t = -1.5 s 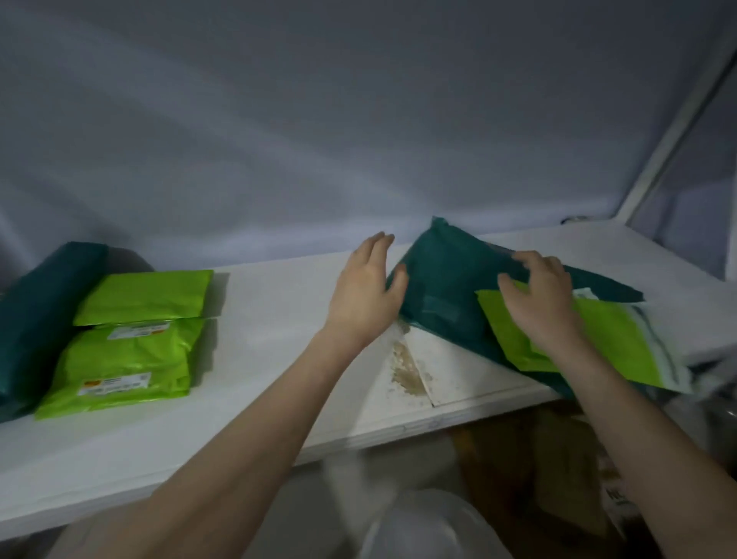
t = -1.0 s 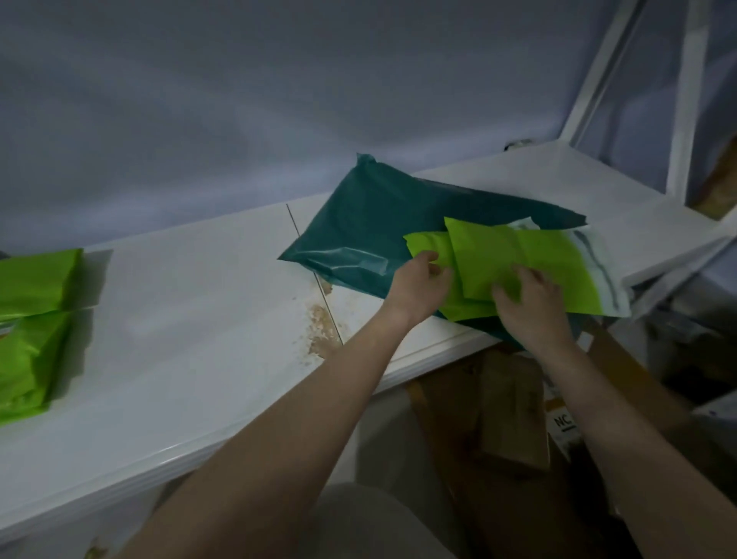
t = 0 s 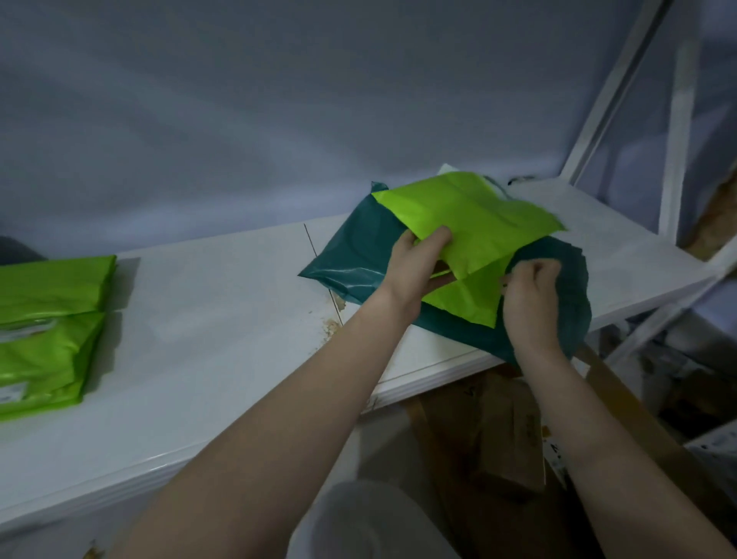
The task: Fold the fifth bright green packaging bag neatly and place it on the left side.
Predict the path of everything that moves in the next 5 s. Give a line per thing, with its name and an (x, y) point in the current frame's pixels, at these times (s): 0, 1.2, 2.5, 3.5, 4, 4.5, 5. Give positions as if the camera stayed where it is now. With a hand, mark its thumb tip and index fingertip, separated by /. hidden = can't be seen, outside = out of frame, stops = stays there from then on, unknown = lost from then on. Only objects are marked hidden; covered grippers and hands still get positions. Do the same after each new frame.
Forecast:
bright green packaging bag: (472, 219) (160, 279) (119, 291) (207, 328) (195, 310) (194, 289) (187, 303)
bright green packaging bag: (470, 290) (309, 237) (287, 238) (308, 292) (335, 261) (344, 262) (344, 262)
left hand: (451, 235)/(451, 226) (156, 255)/(164, 249) (90, 257)/(105, 252) (184, 306)/(185, 297) (179, 316)/(173, 272) (173, 298)/(148, 250) (163, 305)/(171, 298)
right hand: (522, 263)/(518, 265) (241, 266)/(218, 242) (284, 175)/(281, 172) (271, 289)/(295, 256) (349, 256)/(356, 228) (249, 260)/(270, 254) (242, 286)/(243, 279)

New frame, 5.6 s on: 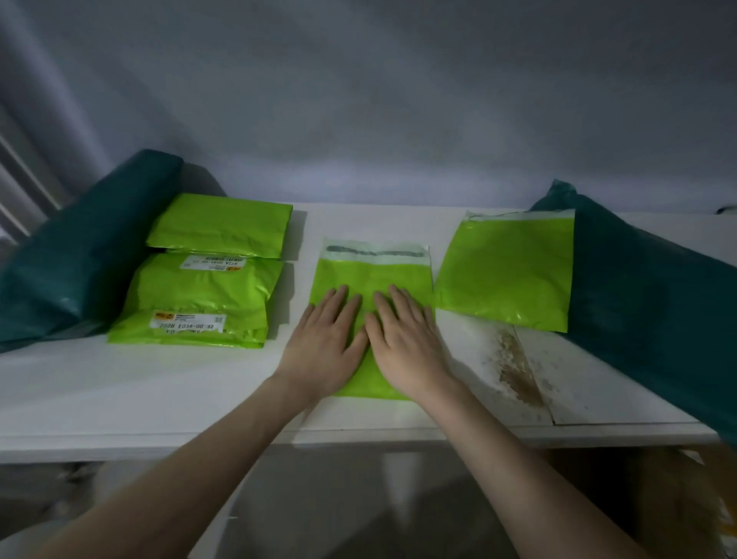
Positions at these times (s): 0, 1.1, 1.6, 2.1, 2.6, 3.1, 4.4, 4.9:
bright green packaging bag: (371, 320) (377, 307) (385, 304) (391, 322) (387, 326) (385, 329) (395, 326) (379, 322)
left hand: (366, 329)/(358, 288) (323, 276)/(325, 264) (319, 273)/(330, 275) (339, 271)/(350, 276) (350, 310)/(346, 279) (346, 308)/(346, 278) (337, 300)/(342, 280) (366, 322)/(369, 286)
right hand: (370, 318)/(374, 287) (428, 297)/(429, 284) (444, 280)/(442, 278) (428, 272)/(431, 275) (428, 324)/(437, 268) (420, 329)/(419, 292) (430, 309)/(441, 283) (373, 317)/(376, 286)

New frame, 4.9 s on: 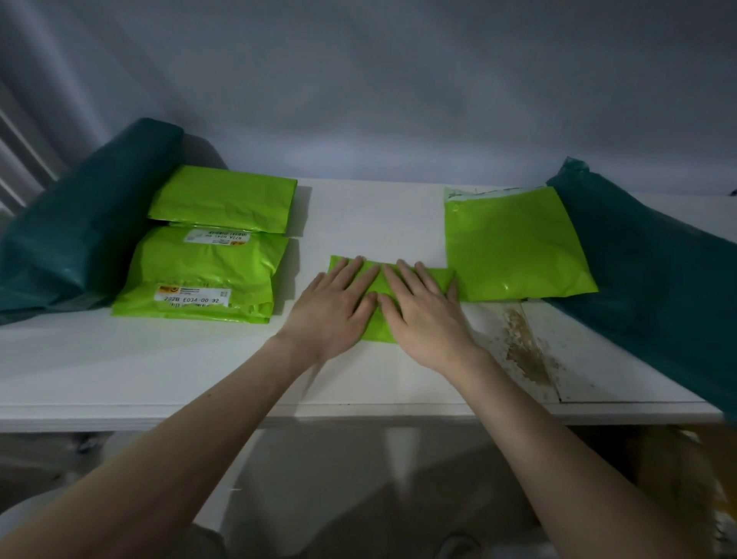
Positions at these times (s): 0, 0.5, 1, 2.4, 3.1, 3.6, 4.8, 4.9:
bright green packaging bag: (386, 300) (382, 290) (399, 261) (399, 256) (402, 258) (399, 259) (263, 181) (246, 182)
left hand: (373, 298)/(376, 263) (371, 288)/(361, 255) (329, 272)/(338, 246) (366, 309)/(358, 296) (414, 300)/(404, 277) (374, 261)/(354, 253) (198, 181)/(189, 148) (190, 191)/(186, 159)
right hand: (380, 295)/(383, 264) (384, 289)/(391, 274) (387, 281)/(395, 253) (385, 311)/(395, 289) (424, 300)/(435, 283) (441, 285)/(455, 276) (307, 223)/(316, 194) (288, 215)/(298, 187)

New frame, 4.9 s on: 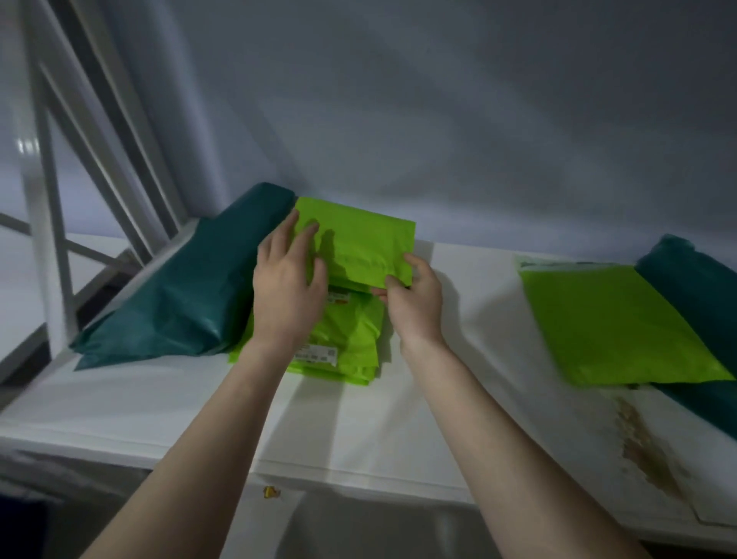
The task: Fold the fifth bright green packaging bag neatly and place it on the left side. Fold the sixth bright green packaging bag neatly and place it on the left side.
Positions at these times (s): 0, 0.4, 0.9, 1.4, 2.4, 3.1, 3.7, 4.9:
bright green packaging bag: (354, 246) (334, 252) stops
bright green packaging bag: (614, 323) (614, 323) (614, 323) (614, 323) (554, 312) (486, 294) (532, 267) (476, 362)
left hand: (317, 257)/(313, 227) (316, 282)/(312, 249) (333, 267)/(323, 227) (489, 287)/(482, 252) (542, 327)/(514, 292) (459, 278)/(464, 294) (456, 286)/(450, 322) (495, 364)/(473, 328)
right hand: (390, 279)/(400, 253) (368, 269)/(379, 251) (380, 265)/(390, 235) (553, 274)/(570, 241) (635, 339)/(659, 313) (564, 305)/(566, 334) (609, 294)/(616, 316) (494, 359)/(491, 334)

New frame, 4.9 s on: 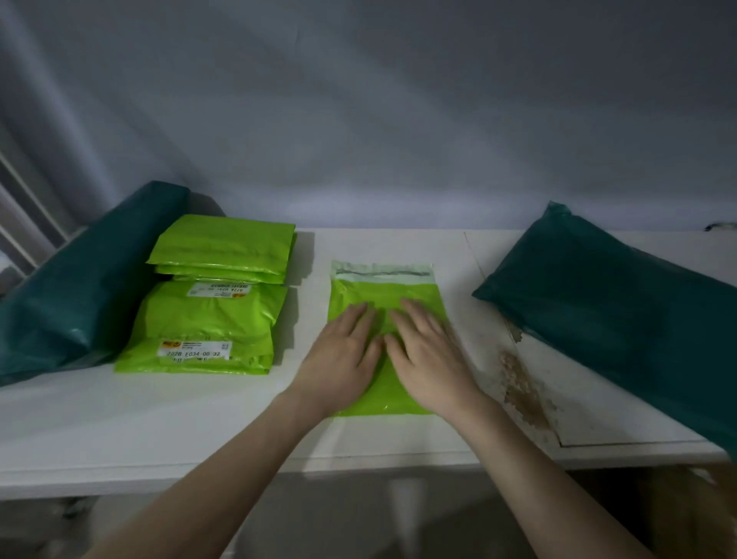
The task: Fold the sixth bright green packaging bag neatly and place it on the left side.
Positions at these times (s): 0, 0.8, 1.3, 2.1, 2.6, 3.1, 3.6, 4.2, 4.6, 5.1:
bright green packaging bag: (385, 338) (392, 341) (394, 348) (404, 328) (407, 348) (406, 347) (406, 347) (404, 346) (399, 345) (396, 344)
left hand: (382, 335)/(373, 305) (342, 318)/(350, 294) (336, 309)/(327, 291) (328, 304)/(344, 299) (350, 321)/(351, 307) (364, 329)/(356, 306) (361, 339)/(360, 311) (358, 340)/(345, 304) (389, 340)/(384, 300) (384, 348)/(381, 309)
right hand: (385, 331)/(391, 308) (426, 329)/(427, 300) (441, 331)/(453, 300) (462, 301)/(449, 302) (444, 318)/(440, 313) (439, 328)/(440, 303) (438, 353)/(441, 310) (436, 360)/(449, 316) (391, 331)/(402, 304) (392, 337)/(393, 306)

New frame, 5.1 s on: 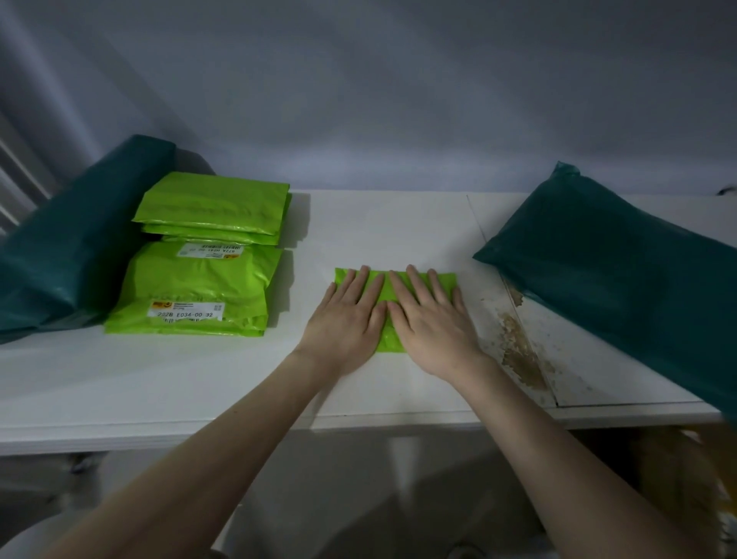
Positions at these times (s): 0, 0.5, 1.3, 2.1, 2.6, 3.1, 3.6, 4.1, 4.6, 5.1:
bright green packaging bag: (394, 309) (390, 287) (400, 286) (398, 285) (398, 285) (398, 286) (396, 285) (378, 264) (303, 280) (244, 250)
left hand: (382, 310)/(380, 273) (348, 271)/(347, 263) (347, 341)/(353, 295) (355, 334)/(346, 299) (401, 341)/(404, 308) (410, 340)/(407, 307) (378, 318)/(375, 297) (338, 221)/(346, 217) (255, 199)/(239, 190) (134, 230)/(155, 204)
right hand: (390, 300)/(391, 269) (393, 275)/(400, 261) (356, 340)/(353, 318) (386, 336)/(406, 324) (403, 327)/(406, 300) (445, 326)/(447, 309) (451, 311)/(443, 292) (441, 235)/(448, 268) (345, 279)/(370, 218) (290, 254)/(300, 231)

